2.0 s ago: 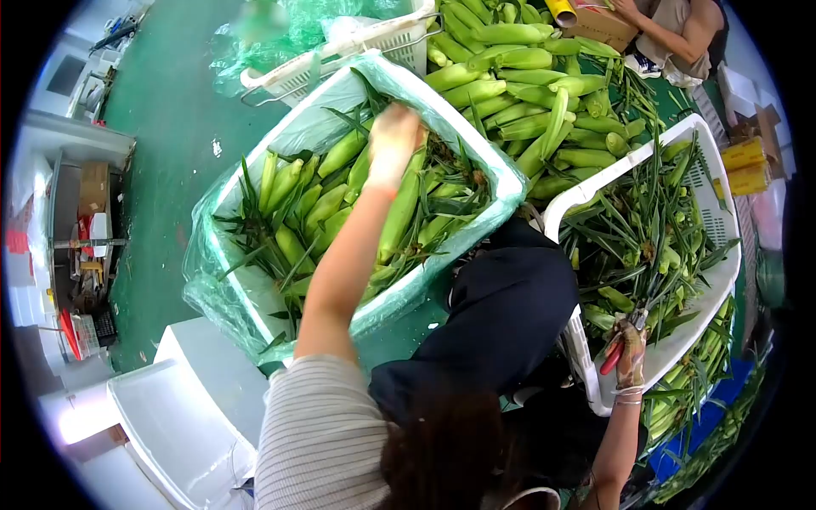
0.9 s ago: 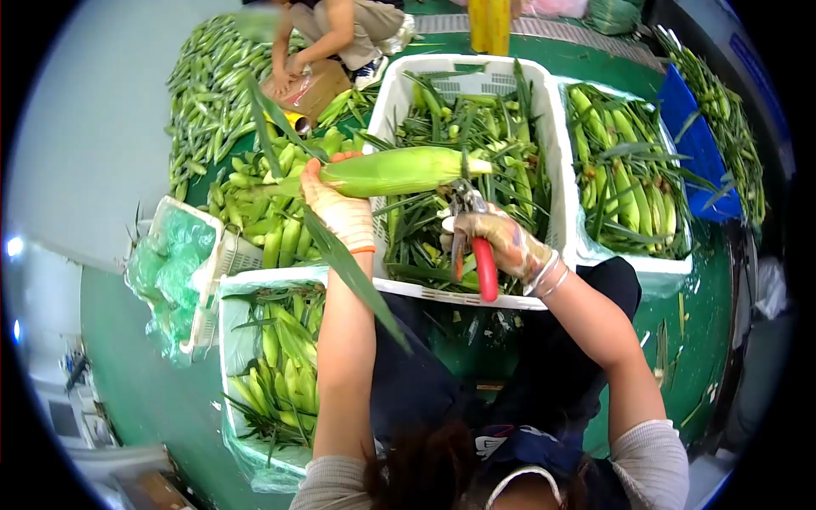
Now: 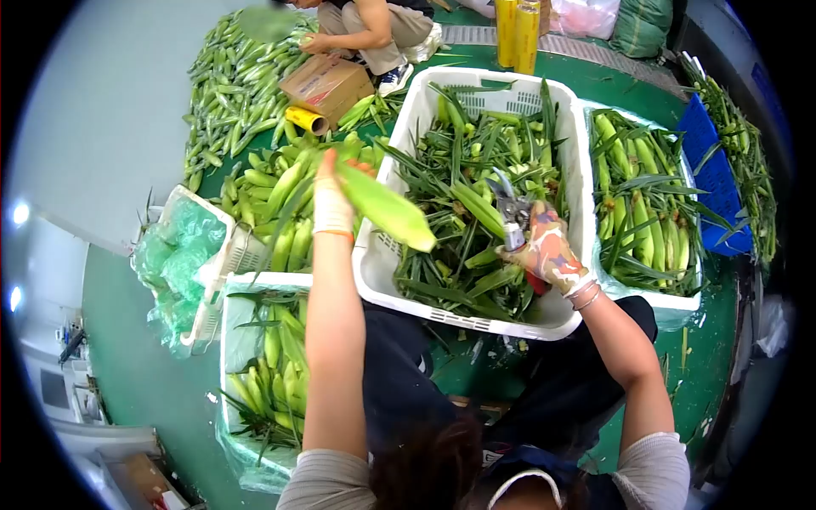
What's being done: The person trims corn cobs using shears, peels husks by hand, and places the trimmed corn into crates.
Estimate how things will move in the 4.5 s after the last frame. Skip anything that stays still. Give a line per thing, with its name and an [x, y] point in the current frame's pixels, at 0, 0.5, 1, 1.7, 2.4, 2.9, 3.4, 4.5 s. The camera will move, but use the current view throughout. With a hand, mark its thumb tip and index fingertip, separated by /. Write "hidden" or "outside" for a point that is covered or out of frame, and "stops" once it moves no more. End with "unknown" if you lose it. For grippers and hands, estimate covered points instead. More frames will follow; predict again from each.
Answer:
red-handled pruning shears: [514, 229] [479, 239] [516, 218] [506, 167] [566, 192] [558, 231] [555, 256] [516, 238]
green corn cob with long leaves: [376, 204] [441, 192] [435, 212] [431, 228] [303, 185] [285, 187] stops
left hand: [326, 147]/[349, 161] [460, 185]/[440, 177] [446, 229]/[436, 198] [469, 208]/[462, 190] [270, 214]/[257, 210] [254, 311]/[260, 310] [312, 330]/[305, 332] [351, 355]/[340, 343]
right hand: [498, 254]/[526, 217] [461, 267]/[489, 227] [503, 243]/[508, 238] [472, 171]/[480, 170] [548, 185]/[555, 175] [539, 232]/[546, 220] [539, 262]/[545, 246] [501, 247]/[507, 233]

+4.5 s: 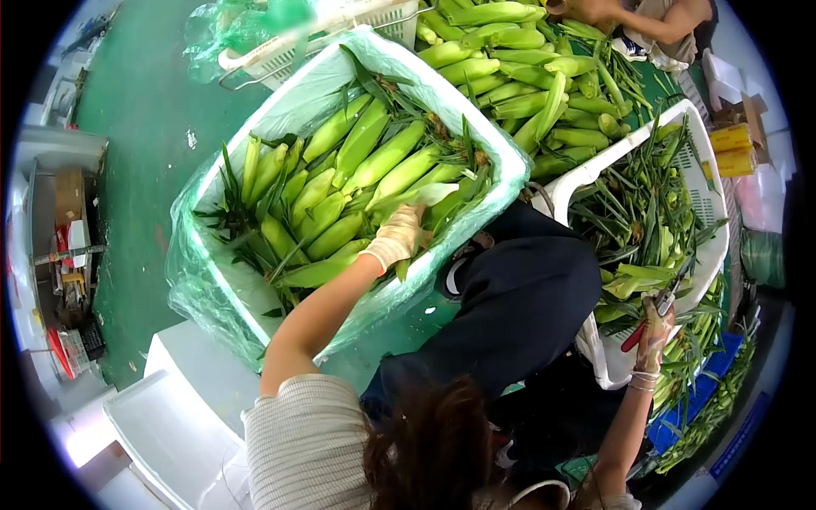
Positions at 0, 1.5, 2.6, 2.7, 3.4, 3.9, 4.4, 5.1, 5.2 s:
red-handled pruning shears: [660, 306] [659, 163] [697, 283] [695, 284] [684, 303] [674, 308] [681, 317] [669, 302] [662, 297]
pale green corn cob: [427, 204] [413, 181] [659, 170] [653, 177] [639, 204] [620, 214] [637, 204] [588, 66] [570, 34]
left hand: [430, 231]/[426, 207] [422, 205]/[414, 176] [707, 153]/[701, 168] [701, 157]/[693, 173] [686, 265]/[684, 221] [662, 259]/[674, 236] [693, 267]/[685, 241] [589, 31]/[588, 38] [546, 13]/[550, 20]
right hand: [649, 299]/[656, 293] [652, 168]/[662, 166] [688, 288]/[710, 287] [688, 290]/[705, 283] [677, 314]/[677, 295] [671, 310]/[668, 293] [672, 328]/[669, 306] [670, 299]/[653, 293] [659, 296]/[642, 292]

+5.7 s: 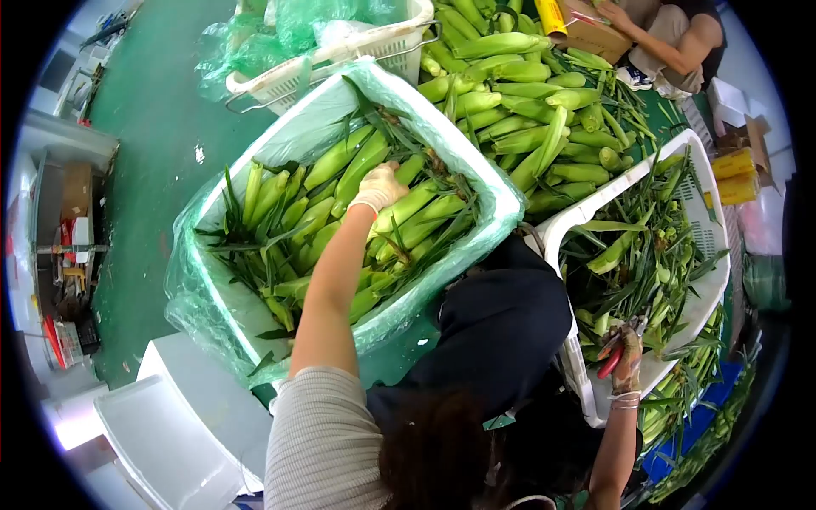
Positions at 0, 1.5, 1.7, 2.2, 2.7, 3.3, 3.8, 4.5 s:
red-handled pruning shears: [629, 335] [666, 351] [668, 344] [680, 361] [694, 352] [639, 339] [620, 349] [637, 234]
green corn cob: [393, 182] [630, 218] [624, 227] [608, 234] [587, 192] [532, 52] stops
large pale green corn cob: [405, 208] [405, 208] [405, 208] [405, 208] [405, 208] [405, 208] [405, 208] [389, 184]
loose dark green corn leaf: hidden hidden hidden hidden hidden [468, 27] [582, 378] hidden
left hand: [406, 185]/[396, 166] [707, 255]/[703, 223] [682, 286]/[690, 247] [683, 310]/[688, 276] [693, 225]/[688, 215] [485, 13]/[494, 25] [623, 248]/[624, 229] [398, 210]/[392, 194]
right hand: [629, 327]/[620, 325] [652, 367]/[661, 351] [657, 358]/[664, 338] [668, 369]/[661, 364] [685, 349]/[677, 349] [637, 338]/[625, 337] [623, 349]/[617, 345] [639, 236]/[637, 239]

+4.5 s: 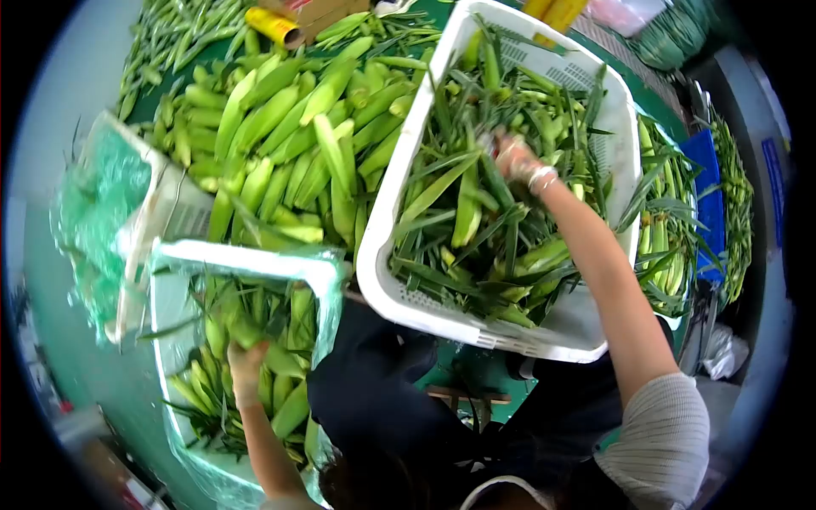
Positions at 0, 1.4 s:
red-handled pruning shears: [491, 147] [538, 191]
large pale green corn cob: [242, 328] [581, 192]
left hand: [263, 341]/[253, 329] [443, 126]/[442, 123]
right hand: [494, 147]/[496, 149] [527, 176]/[529, 181]

